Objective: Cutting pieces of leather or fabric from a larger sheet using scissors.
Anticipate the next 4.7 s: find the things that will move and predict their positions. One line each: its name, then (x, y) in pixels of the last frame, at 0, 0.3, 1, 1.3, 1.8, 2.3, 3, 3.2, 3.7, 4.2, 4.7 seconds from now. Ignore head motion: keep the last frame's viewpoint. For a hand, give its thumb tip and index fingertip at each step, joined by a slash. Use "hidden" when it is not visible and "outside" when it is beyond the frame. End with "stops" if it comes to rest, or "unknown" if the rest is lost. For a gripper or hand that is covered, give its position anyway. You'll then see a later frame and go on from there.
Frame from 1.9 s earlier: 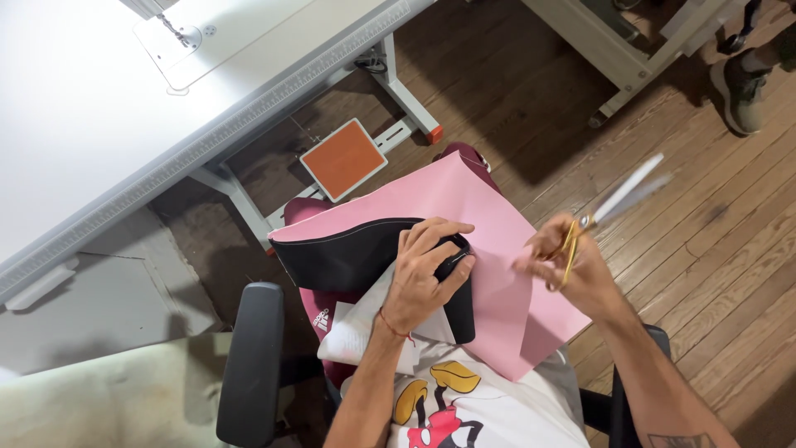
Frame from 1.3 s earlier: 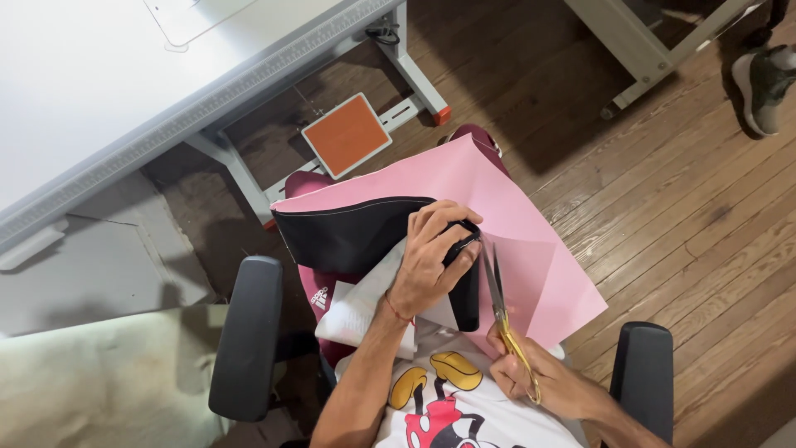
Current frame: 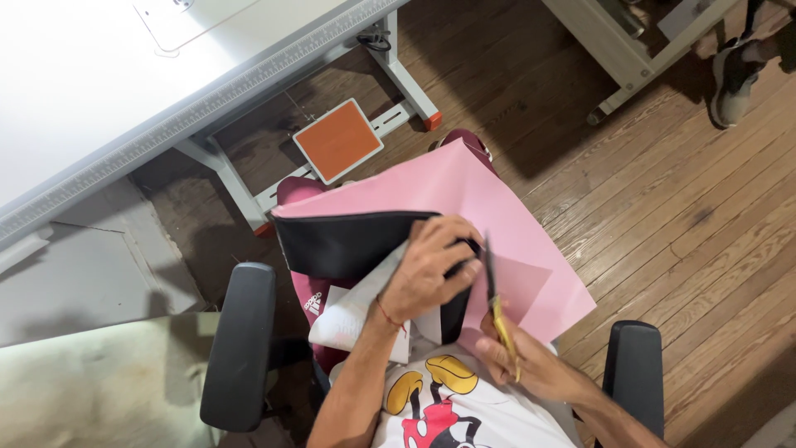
gold-handled scissors: (495, 305) (603, 279) (614, 237) (638, 237) (643, 231) (638, 224) (638, 220) (631, 217) (625, 226) (636, 216) (542, 214)
stitched pink, black and white leather piece: (450, 249) (445, 250) (440, 248) (447, 250) (452, 251) (451, 250) (453, 248) (452, 248) (455, 248) (458, 244) (477, 243)
left hand: (481, 267)/(477, 265) (474, 257)/(463, 258) (482, 266)/(449, 257) (487, 278)/(468, 259) (468, 246)/(467, 249) (442, 254)/(439, 248) (423, 243)/(417, 238) (417, 252)/(398, 248) (404, 232)/(367, 247) (427, 216)/(384, 220) (488, 208)/(452, 219)
right hand: (489, 339)/(479, 332) (508, 308)/(561, 284) (528, 288)/(566, 259) (560, 285)/(588, 261) (566, 283)/(595, 256) (563, 273)/(592, 251) (563, 268)/(595, 245) (559, 263)/(592, 242) (556, 275)/(586, 251) (572, 250)/(595, 240) (570, 273)/(589, 222)

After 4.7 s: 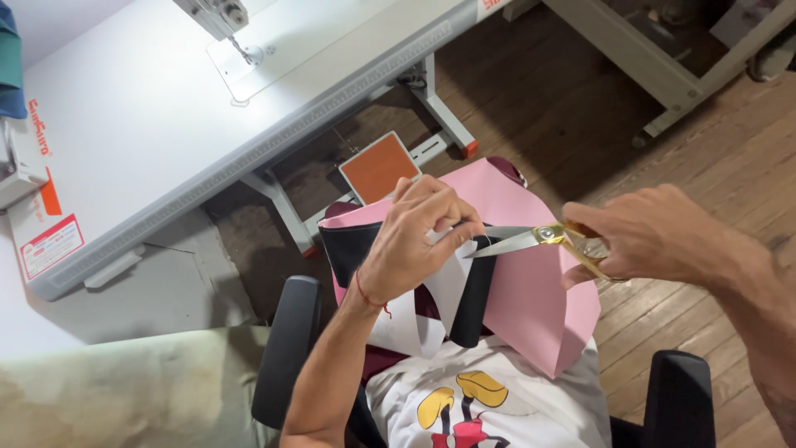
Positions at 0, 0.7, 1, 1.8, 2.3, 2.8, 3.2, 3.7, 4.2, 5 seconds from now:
gold-handled scissors: (547, 234) (551, 231) (651, 210) (556, 251) (669, 302) (511, 371) (508, 362) (518, 341) (633, 312) (686, 314)
stitched pink, black and white leather piece: (488, 263) (469, 264) (469, 264) (472, 268) (474, 266) (455, 260) (459, 262) (455, 262) (467, 266) (475, 268)
left hand: (482, 231)/(450, 241) (200, 110)/(196, 116) (133, 118)/(151, 108) (511, 271)/(484, 239) (476, 282)/(471, 278) (473, 288)/(467, 281) (479, 296)/(470, 291) (476, 307)/(474, 302) (474, 309)/(469, 309) (490, 306)/(489, 295)
right hand: (575, 290)/(595, 241) (562, 288)/(579, 256) (640, 259)/(628, 253) (523, 277)/(538, 262) (588, 311)/(586, 321) (527, 428)/(515, 381) (501, 407)/(502, 408) (503, 402)/(502, 381) (541, 317)/(575, 297) (651, 357)/(617, 329)

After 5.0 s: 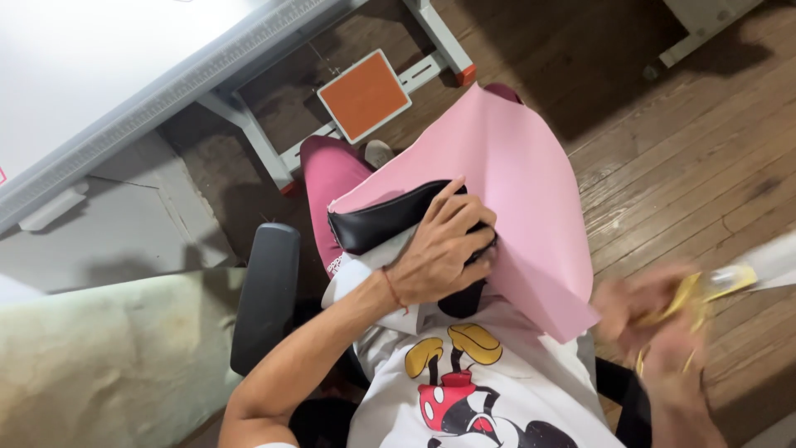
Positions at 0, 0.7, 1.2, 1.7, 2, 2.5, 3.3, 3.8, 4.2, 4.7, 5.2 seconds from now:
gold-handled scissors: (724, 280) (515, 322) (509, 315) (575, 314) (597, 279) (619, 261) (525, 324) (513, 312) (513, 300) (597, 286) (612, 253)
left hand: (490, 260)/(489, 248) (489, 254)/(480, 248) (489, 257)/(484, 250) (489, 276)/(490, 261) (491, 287)/(493, 271) (500, 258)/(488, 249) (496, 248)/(485, 239) (496, 252)/(488, 241) (491, 278)/(487, 272) (502, 286)/(490, 277) (510, 276)/(480, 248)
right hand: (677, 326)/(636, 292) (527, 369)/(510, 367) (508, 359)/(505, 361) (526, 362)/(527, 340) (527, 281)/(536, 269) (534, 275)/(581, 264) (541, 375)/(510, 358) (512, 363)/(514, 359) (498, 337)/(496, 338) (522, 282)/(517, 257) (525, 283)/(572, 261)

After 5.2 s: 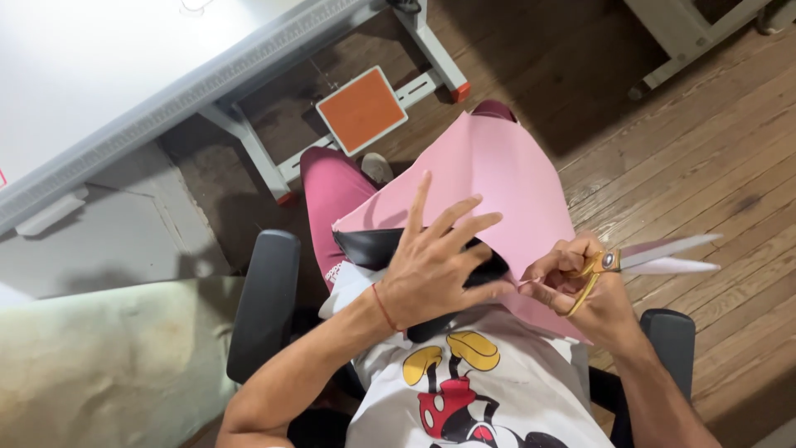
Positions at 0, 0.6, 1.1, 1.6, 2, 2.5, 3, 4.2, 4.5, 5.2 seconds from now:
gold-handled scissors: (609, 260) (560, 312) (514, 316) (508, 304) (585, 285) (598, 240) (607, 219) (510, 314) (509, 306) (593, 266)
left hand: (512, 282)/(482, 255) (488, 255)/(473, 254) (478, 252)/(473, 243) (481, 266)/(477, 251) (482, 271)/(482, 261) (470, 264)/(460, 255) (485, 257)/(477, 251) (477, 258)/(477, 255) (483, 270)/(481, 266) (481, 287)/(471, 278)
right hand: (525, 290)/(571, 268) (553, 342)/(542, 353) (528, 356)/(513, 356) (512, 348)/(505, 351) (529, 342)/(534, 301) (520, 257)/(554, 248) (537, 252)/(577, 238) (513, 364)/(508, 357) (502, 350)/(506, 355) (522, 276)/(525, 266)

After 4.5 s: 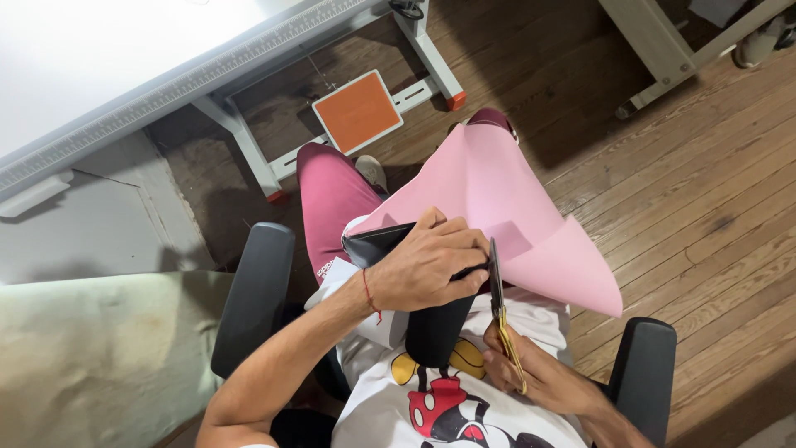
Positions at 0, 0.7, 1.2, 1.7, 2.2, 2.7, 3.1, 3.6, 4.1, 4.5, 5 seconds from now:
gold-handled scissors: (500, 314) (584, 277) (591, 260) (513, 337) (501, 332) (503, 314) (624, 306) (584, 267) (605, 259) (572, 317) (509, 336)
left hand: (480, 275)/(477, 271) (477, 292)/(467, 282) (493, 281)/(479, 271) (484, 264)/(482, 254) (483, 269)/(478, 257) (488, 295)/(485, 288) (489, 299)/(481, 286) (469, 284)/(452, 268) (490, 315)/(483, 295) (480, 280)/(474, 262) (477, 278)/(470, 259)
right hand: (491, 357)/(495, 362) (515, 284)/(518, 275) (513, 270)/(519, 263) (521, 376)/(508, 373) (507, 374)/(491, 368) (489, 353)/(492, 357) (523, 312)/(571, 304) (502, 288)/(545, 280) (541, 285)/(578, 272) (596, 373)/(540, 347) (532, 378)/(504, 377)

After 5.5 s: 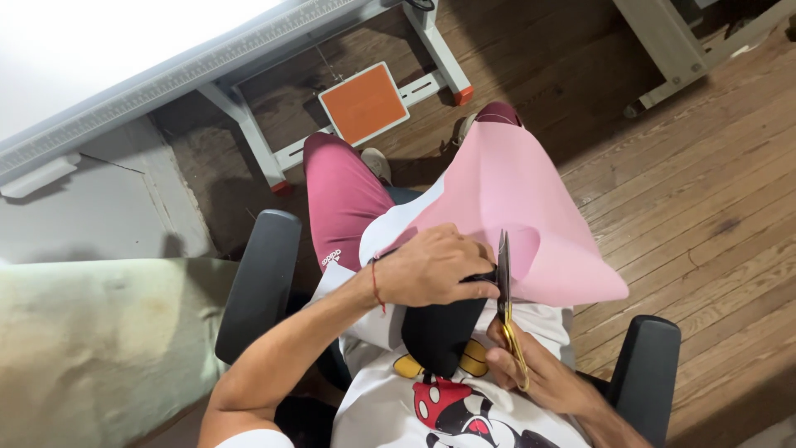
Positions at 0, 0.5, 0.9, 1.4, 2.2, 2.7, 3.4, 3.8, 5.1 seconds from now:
gold-handled scissors: (505, 309) (594, 278) (575, 265) (660, 253) (505, 331) (558, 309) (597, 255) (674, 263) (657, 314)
left hand: (494, 295)/(481, 278) (495, 293)/(491, 281) (457, 280)/(446, 263) (474, 277)/(467, 268) (477, 275)/(474, 251) (474, 296)/(480, 274) (487, 288)/(460, 269) (491, 279)/(479, 269) (500, 305)/(497, 289)
right hand: (495, 350)/(499, 353) (525, 284)/(563, 281) (498, 291)/(518, 277) (609, 277)/(596, 268) (528, 373)/(505, 372) (545, 377)/(522, 344) (516, 280)/(561, 272) (583, 286)/(610, 276) (538, 316)/(597, 299)

